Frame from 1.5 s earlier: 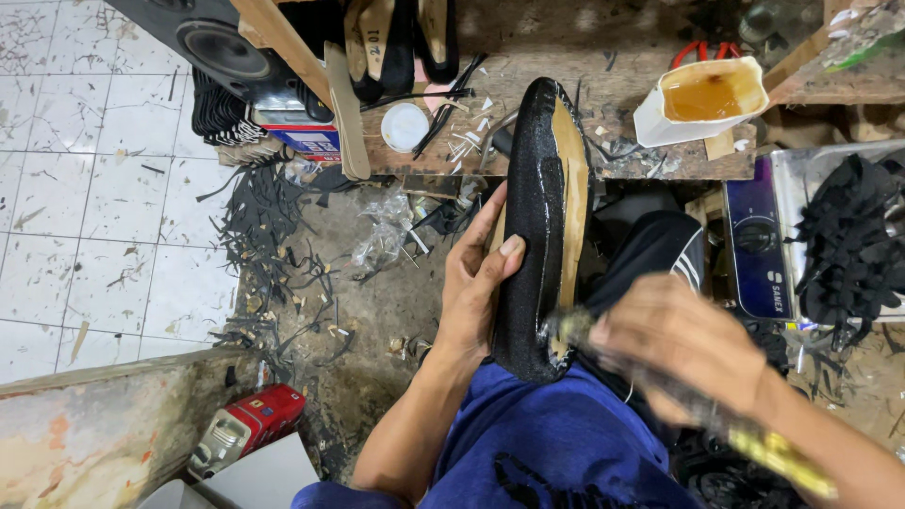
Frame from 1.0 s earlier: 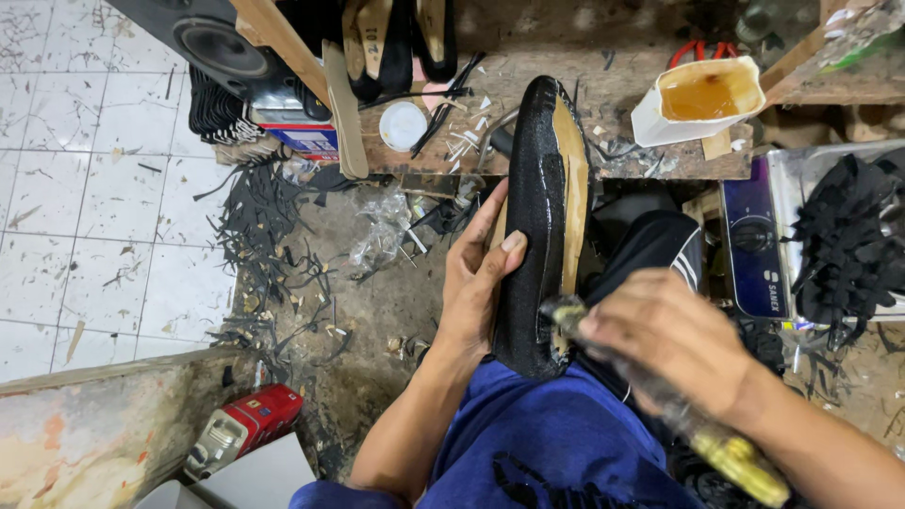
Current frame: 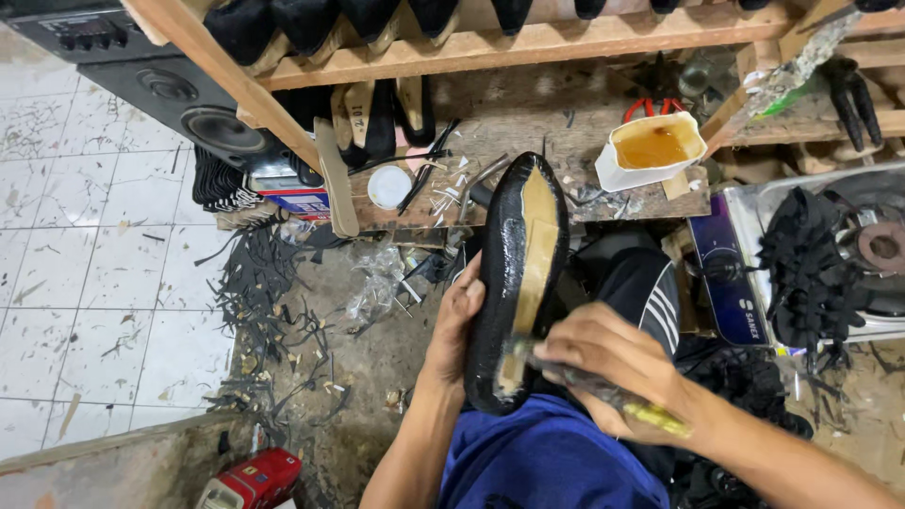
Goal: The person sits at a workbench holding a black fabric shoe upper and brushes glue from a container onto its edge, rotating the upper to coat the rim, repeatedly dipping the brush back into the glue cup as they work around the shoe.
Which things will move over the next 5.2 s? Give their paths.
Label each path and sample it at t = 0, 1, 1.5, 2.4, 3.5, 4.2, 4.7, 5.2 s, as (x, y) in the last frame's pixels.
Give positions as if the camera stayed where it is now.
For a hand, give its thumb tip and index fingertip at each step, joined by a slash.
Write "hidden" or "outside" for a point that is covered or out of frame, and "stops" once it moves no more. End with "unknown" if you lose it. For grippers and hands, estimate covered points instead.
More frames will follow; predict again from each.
black fabric shoe upper on a last: (518, 283) (565, 254) (481, 284) (523, 263) stops
glue brush with yellow-tipped handle: (597, 387) (717, 222) (721, 117) (712, 142) (689, 249) (683, 247) (678, 277) (682, 339)
left hand: (478, 291)/(508, 245) (536, 324)/(500, 228) (488, 332)/(435, 267) (530, 307)/(501, 266) (536, 313)/(523, 279) stops
right hand: (579, 364)/(566, 339) (674, 226)/(657, 191) (678, 133)/(683, 127) (669, 174)/(667, 170) (605, 266)/(606, 245) (606, 270)/(603, 250) (597, 289)/(594, 269) (598, 333)/(592, 310)

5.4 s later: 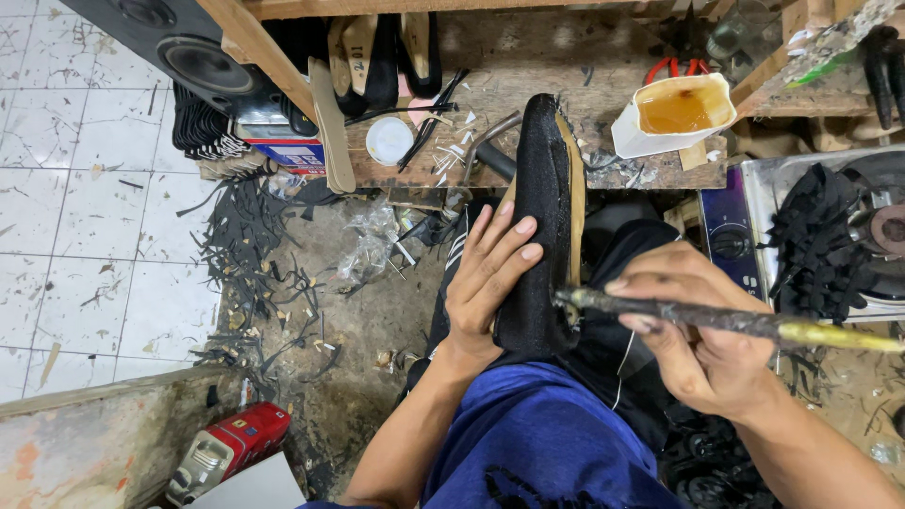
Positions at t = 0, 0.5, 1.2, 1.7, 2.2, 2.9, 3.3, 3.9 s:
black fabric shoe upper on a last: (543, 229) (515, 256) (549, 220) (565, 222) (561, 224) (563, 228) (563, 229) (582, 264)
glue brush with yellow-tipped handle: (725, 320) (729, 78) (782, 144) (747, 258) (751, 241) (764, 256) (750, 294) (741, 384)
left hand: (549, 286)/(537, 245) (511, 291)/(479, 246) (552, 262)/(537, 225) (567, 273)/(556, 236) (564, 278)/(555, 242) (566, 280)/(557, 241) (568, 280)/(558, 239) (572, 299)/(566, 238)
right hand: (621, 317)/(616, 292) (692, 105)/(702, 96) (700, 176)/(698, 169) (653, 267)/(655, 240) (649, 267)/(647, 243) (658, 278)/(659, 252) (644, 302)/(646, 271) (636, 328)/(639, 306)

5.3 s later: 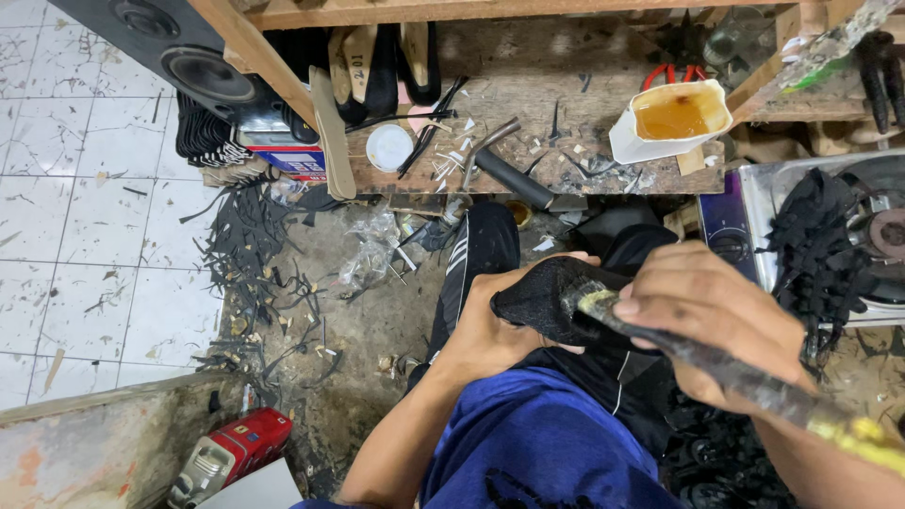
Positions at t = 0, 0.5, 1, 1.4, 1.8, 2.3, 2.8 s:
black fabric shoe upper on a last: (563, 301) (564, 300) (505, 279) (511, 286) (511, 296) (526, 283) (539, 278)
glue brush with yellow-tipped handle: (742, 379) (732, 375) (819, 69) (793, 84) (707, 88) (773, 91) (721, 258)
left hand: (579, 337)/(582, 259) (554, 328)/(559, 284) (465, 218)/(527, 214) (486, 222)/(543, 227) (471, 240)/(531, 239) (482, 246)/(504, 200) (507, 259)/(500, 203)
right hand: (647, 324)/(639, 305) (654, 341)/(637, 297) (765, 76)/(767, 80) (731, 96)/(731, 94) (683, 111)/(696, 108) (707, 135)/(712, 133) (625, 225)/(638, 196)

